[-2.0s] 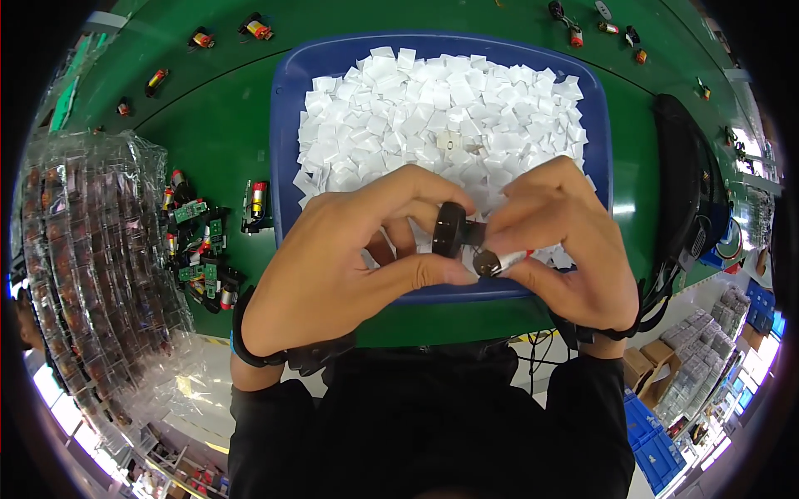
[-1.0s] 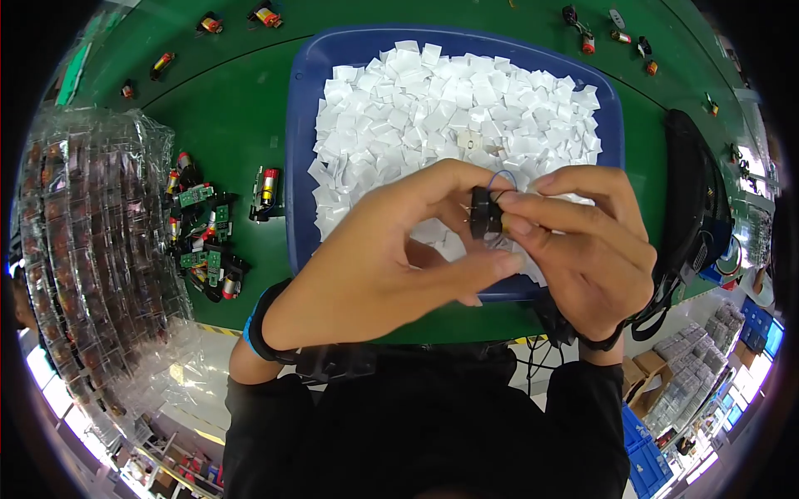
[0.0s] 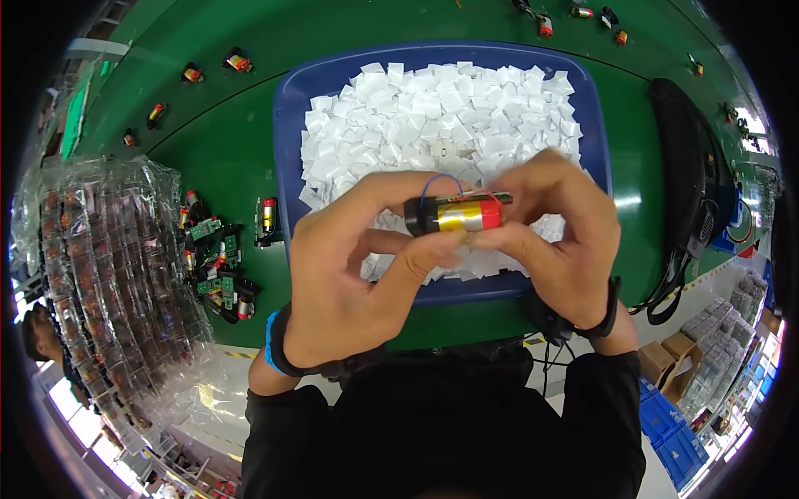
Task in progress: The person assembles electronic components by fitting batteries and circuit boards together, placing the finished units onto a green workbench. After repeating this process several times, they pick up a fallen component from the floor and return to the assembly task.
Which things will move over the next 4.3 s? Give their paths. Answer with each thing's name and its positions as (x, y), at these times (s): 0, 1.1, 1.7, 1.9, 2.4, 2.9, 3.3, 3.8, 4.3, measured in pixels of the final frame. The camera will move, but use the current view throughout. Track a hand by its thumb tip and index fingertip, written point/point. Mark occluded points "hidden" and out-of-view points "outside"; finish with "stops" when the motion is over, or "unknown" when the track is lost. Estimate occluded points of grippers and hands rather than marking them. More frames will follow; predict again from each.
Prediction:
battery and circuit board unit: (456, 213) (248, 92) stops
battery and circuit board unit: (267, 222) (267, 222) (378, 238) (453, 230) (471, 193) (471, 202) (465, 199) (473, 190) (483, 192)
left hand: (457, 235)/(449, 175) (257, 182)/(233, 165) (312, 222)/(343, 204) (415, 205)/(440, 197) (445, 226)/(464, 170) (464, 243)/(477, 198) (458, 242)/(472, 197) (445, 228)/(455, 160) (459, 235)/(454, 164)
right hand: (480, 229)/(487, 191) (477, 235)/(467, 176) (477, 265)/(472, 233) (475, 254)/(478, 216) (496, 213)/(482, 174) (495, 215)/(493, 173) (492, 224)/(504, 203) (498, 209)/(505, 191) (514, 210)/(527, 184)

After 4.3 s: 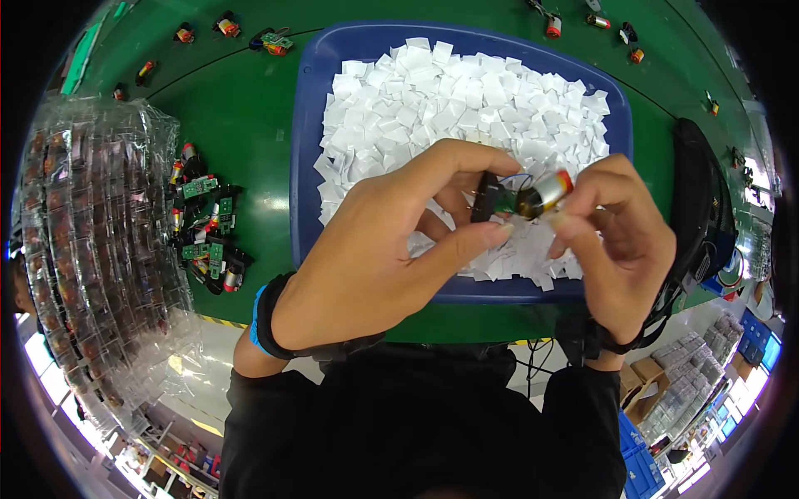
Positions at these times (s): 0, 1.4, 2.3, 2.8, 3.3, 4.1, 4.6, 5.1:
battery and circuit board unit: (522, 197) (523, 233) (490, 211) (523, 197) (561, 218) (528, 234) outside outside
left hand: (493, 237)/(498, 162) (469, 239)/(484, 216) (476, 238)/(495, 186) (495, 223)/(493, 154) (499, 234)/(513, 166) (512, 247)/(509, 216) outside (291, 23)/(272, 13)
right hand: (548, 221)/(568, 198) (514, 250)/(539, 200) (515, 234)/(532, 219) (530, 246)/(574, 194) (542, 241)/(578, 178) (513, 263)/(542, 221) (526, 238)/(561, 172) (516, 245)/(529, 207)

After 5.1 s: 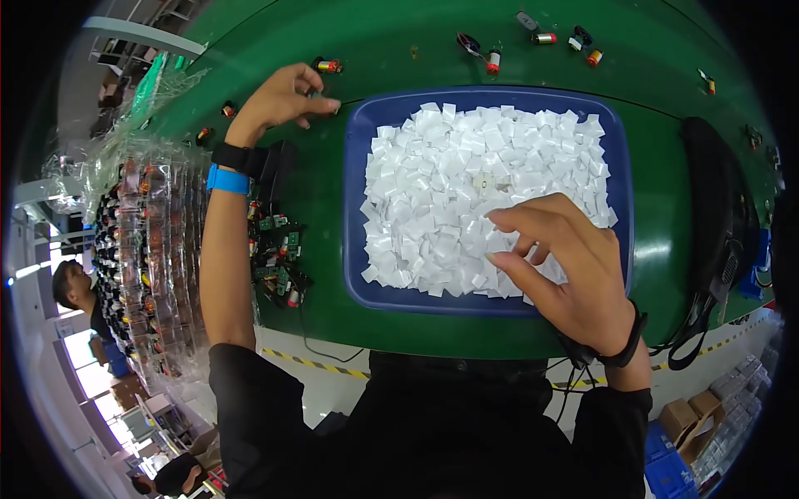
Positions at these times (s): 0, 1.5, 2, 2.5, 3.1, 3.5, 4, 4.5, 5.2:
battery and circuit board unit: (484, 55) (480, 209) (468, 223) (477, 232) (485, 250) (458, 240) (468, 236) (472, 240) (471, 228)
left hand: (334, 96)/(318, 86) (470, 225)/(480, 214) (476, 251)/(477, 243) (465, 232)/(462, 235) (469, 276)/(479, 239) (464, 253)/(479, 226) (470, 260)/(490, 228) (481, 271)/(483, 220) (469, 262)/(457, 204)
right hand: (502, 257)/(499, 223) (500, 254)/(507, 235) (519, 245)/(519, 230) (559, 199)/(550, 168) (509, 275)/(509, 238) (493, 279)/(500, 254) (507, 253)/(512, 243) (502, 253)/(522, 236) (499, 256)/(506, 229)

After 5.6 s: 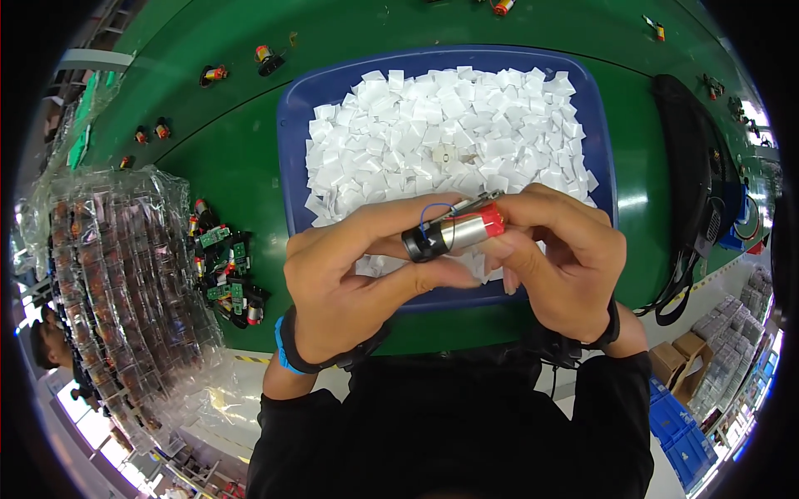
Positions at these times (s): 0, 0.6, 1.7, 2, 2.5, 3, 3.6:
battery and circuit board unit: (452, 230) (450, 252) (416, 106) (342, 19) (321, 24) (276, 38) (276, 38)
battery and circuit board unit: (453, 1) (453, 1) (453, 1) (453, 1) outside (459, 209) (476, 212)
left hand: (454, 267)/(438, 201) (450, 281)/(458, 229) (431, 122)/(409, 109) outside outside (437, 234)/(430, 196) (423, 251)/(441, 232)
right hand: (481, 248)/(482, 215) (476, 284)/(477, 229) (520, 204)/(530, 193) (496, 213)/(502, 203) (493, 214)/(497, 200) (491, 236)/(501, 217) (510, 245)/(510, 237)

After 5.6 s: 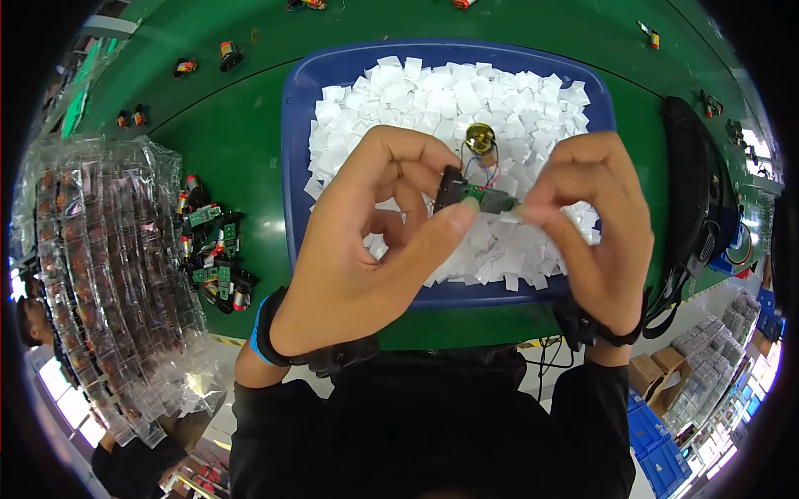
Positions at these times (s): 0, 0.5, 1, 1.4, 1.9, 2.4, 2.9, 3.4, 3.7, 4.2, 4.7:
battery and circuit board unit: (474, 181) (476, 228) (489, 211) (483, 222) (473, 214) (481, 219) (486, 215) (473, 214) (475, 218) (477, 208) (484, 215)
left hand: (460, 224)/(445, 171) (451, 226)/(456, 197) (458, 233)/(468, 191) (463, 215)/(476, 187) (458, 222)/(475, 195) (476, 249)/(492, 198) (476, 237)/(484, 188) (461, 247)/(471, 175) (462, 238)/(469, 179) (463, 228)/(467, 172) (464, 235)/(482, 190)
right hand: (534, 200)/(540, 180) (502, 240)/(501, 198) (501, 231)/(515, 203) (492, 244)/(514, 231) (491, 230)/(513, 226) (503, 247)/(519, 226) (493, 245)/(519, 208) (492, 277)/(516, 219) (495, 253)/(507, 210) (514, 229)/(539, 194) (513, 227)/(532, 190)

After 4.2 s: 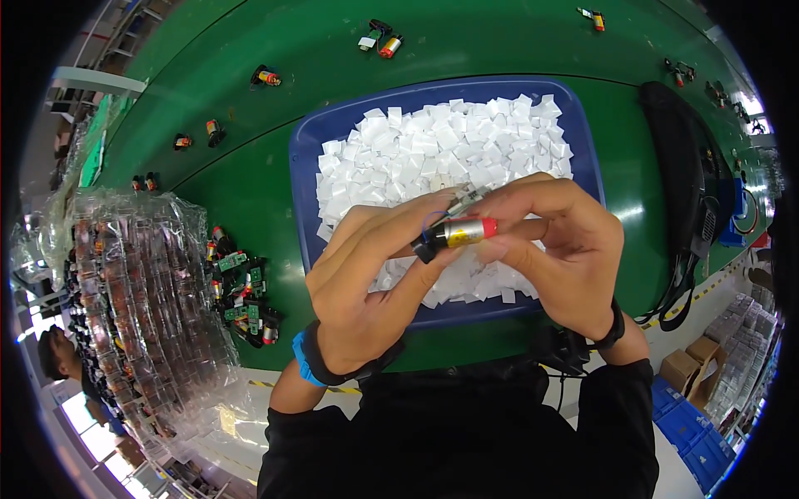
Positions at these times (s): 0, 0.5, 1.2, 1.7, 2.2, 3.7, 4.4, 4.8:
battery and circuit board unit: (454, 232) (462, 237) (451, 249) (460, 270) (451, 256) (472, 230) (283, 54) (288, 15)
left hand: (448, 252)/(439, 204) (451, 257)/(453, 216) (441, 266)/(459, 239) (446, 285)/(467, 247) (457, 273)/(460, 234) (442, 232)/(456, 229) (275, 55)/(286, 62) (325, 47)/(318, 31)
right hand: (487, 246)/(503, 211) (487, 244)/(501, 209) (479, 280)/(480, 234) (486, 311)/(493, 263) (487, 289)/(483, 251) (493, 249)/(486, 244) (533, 360)/(531, 363) (492, 285)/(488, 292)

